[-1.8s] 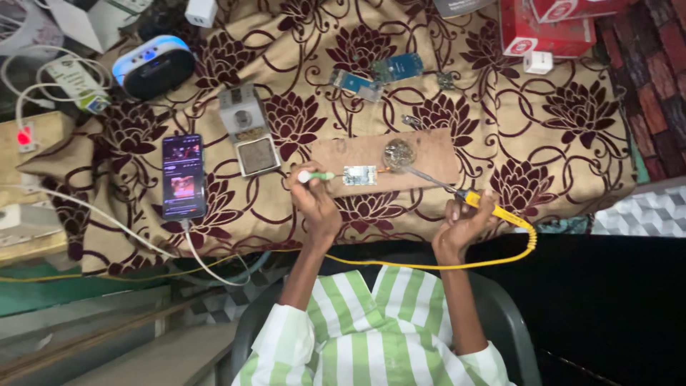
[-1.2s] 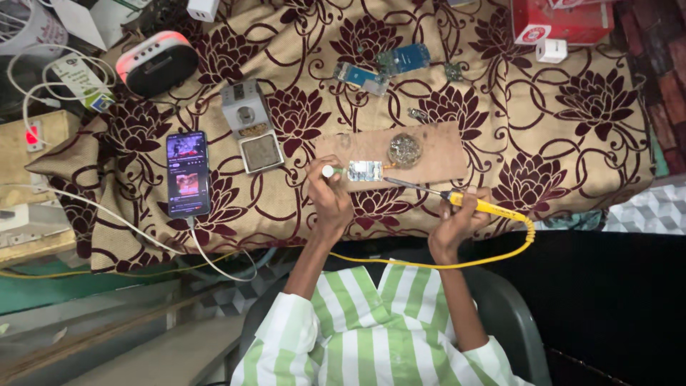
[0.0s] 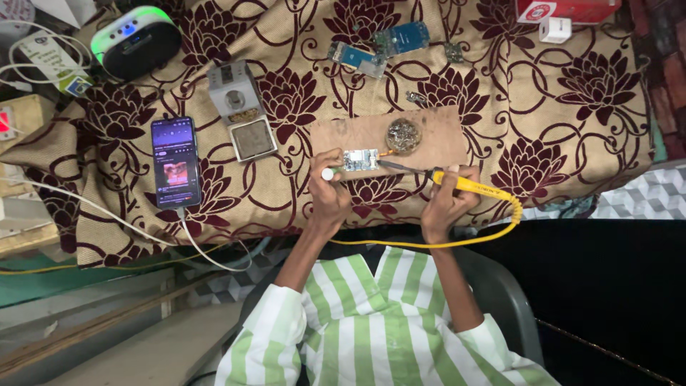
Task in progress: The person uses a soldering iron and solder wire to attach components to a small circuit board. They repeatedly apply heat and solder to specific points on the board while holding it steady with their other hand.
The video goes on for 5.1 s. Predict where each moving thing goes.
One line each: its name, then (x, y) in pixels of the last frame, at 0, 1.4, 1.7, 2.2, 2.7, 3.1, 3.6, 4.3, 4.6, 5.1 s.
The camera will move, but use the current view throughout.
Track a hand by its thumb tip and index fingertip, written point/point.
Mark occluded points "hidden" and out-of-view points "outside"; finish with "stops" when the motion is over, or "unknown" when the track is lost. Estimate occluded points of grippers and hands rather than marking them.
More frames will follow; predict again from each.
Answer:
yellow soldering iron: (442, 178) (426, 165) (428, 167) (438, 172) (430, 169) (436, 170) (432, 169) (446, 179) (436, 177) (432, 177)
green tool with white cap: (333, 173) (334, 170) (330, 171) (312, 167) (317, 176) (324, 182) (314, 176) (324, 175) stops
left hand: (334, 173)/(334, 161) (335, 182)/(334, 161) (333, 181)/(332, 161) (314, 166)/(314, 160) (321, 177)/(321, 166) (325, 179)/(327, 170) (317, 172)/(318, 164) (326, 180)/(326, 161) (328, 181)/(332, 161) (326, 173)/(330, 164)
right hand: (452, 167)/(450, 179) (429, 154)/(433, 168) (431, 162)/(433, 175) (447, 164)/(448, 176) (435, 158)/(439, 171) (441, 160)/(443, 171) (435, 158)/(439, 172) (456, 169)/(455, 180) (444, 167)/(444, 180) (437, 164)/(441, 177)

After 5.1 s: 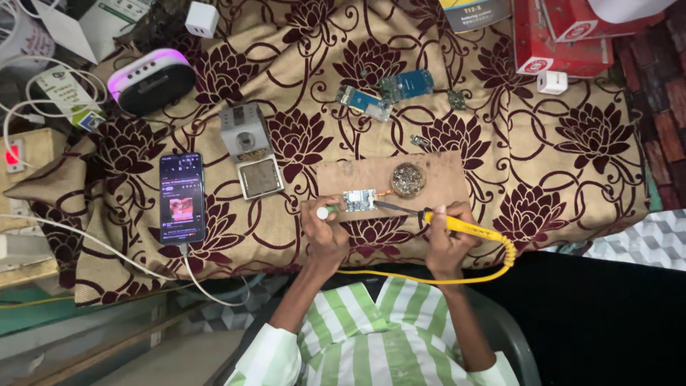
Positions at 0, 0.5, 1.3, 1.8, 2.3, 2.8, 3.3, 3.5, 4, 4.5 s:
yellow soldering iron: (434, 219) (458, 214) (474, 211) (439, 224) (434, 226) (437, 221) (479, 218) (462, 219) (446, 208) (462, 216)
right hand: (439, 207)/(443, 219) (467, 208)/(467, 219) (490, 206)/(481, 220) (449, 215)/(446, 226) (444, 215)/(443, 226) (445, 209)/(447, 224) (493, 216)/(489, 224) (473, 214)/(473, 221) (451, 201)/(449, 210) (477, 207)/(466, 210)

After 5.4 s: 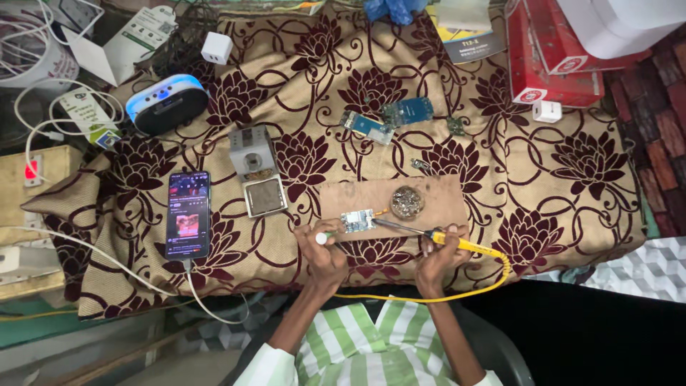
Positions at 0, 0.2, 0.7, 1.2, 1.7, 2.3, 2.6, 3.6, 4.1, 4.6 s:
yellow soldering iron: (439, 237) (440, 235) (422, 227) (419, 242) (427, 243) (446, 230) (449, 233) (443, 235) stops
left hand: (329, 241)/(330, 227) (328, 242)/(331, 228) (330, 243)/(333, 233) (324, 232)/(327, 229) stops
right hand: (453, 227)/(449, 237) (453, 226)/(450, 235) (424, 215)/(430, 233) (418, 230)/(425, 244) (433, 233)/(436, 246) (457, 220)/(454, 234) (461, 225)/(458, 236) (460, 224)/(452, 235) stops

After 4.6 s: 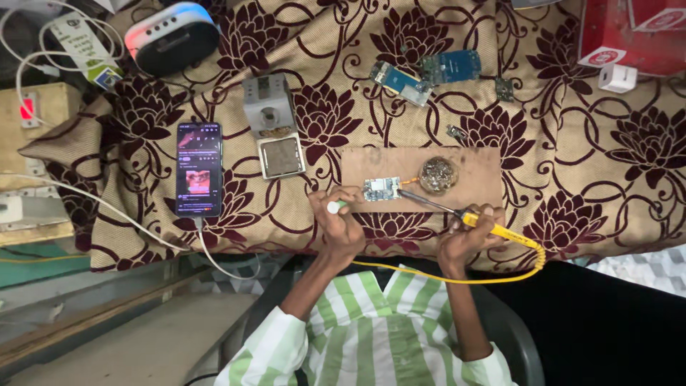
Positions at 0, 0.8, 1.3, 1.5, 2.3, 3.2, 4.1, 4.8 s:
yellow soldering iron: (471, 219) (470, 217) (472, 215) (471, 217) (467, 215) (471, 215) (453, 223) (498, 237)
right hand: (492, 208)/(483, 217) (487, 209)/(483, 212) (488, 206)/(485, 212) (489, 207)/(481, 217) (484, 208)/(476, 218) (494, 205)/(480, 211) (466, 212)/(467, 234) (523, 231)/(509, 244)

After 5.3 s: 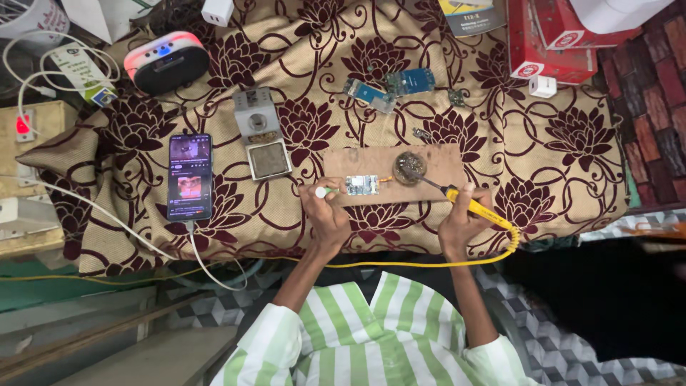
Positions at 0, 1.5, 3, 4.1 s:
yellow soldering iron: (454, 195) (445, 208) (433, 203) (409, 237)
right hand: (469, 185)/(463, 202) (459, 200)/(454, 208) (446, 189)/(445, 209) (412, 231)/(417, 246)

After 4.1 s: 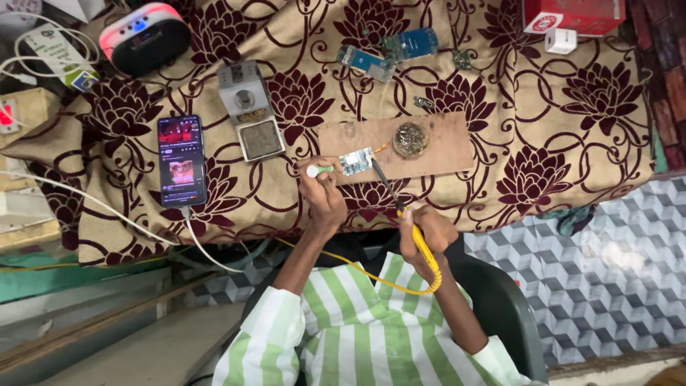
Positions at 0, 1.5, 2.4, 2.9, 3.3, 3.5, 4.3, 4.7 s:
yellow soldering iron: (404, 216) (410, 208) (447, 180) (457, 189) (433, 194) (433, 194) (430, 189) (422, 168)
right hand: (408, 209)/(413, 225) (417, 199)/(422, 216) (457, 171)/(454, 186) (468, 183)/(467, 194) (444, 187)/(444, 197) (443, 186)/(445, 197) (441, 181)/(443, 199) (425, 154)/(440, 172)

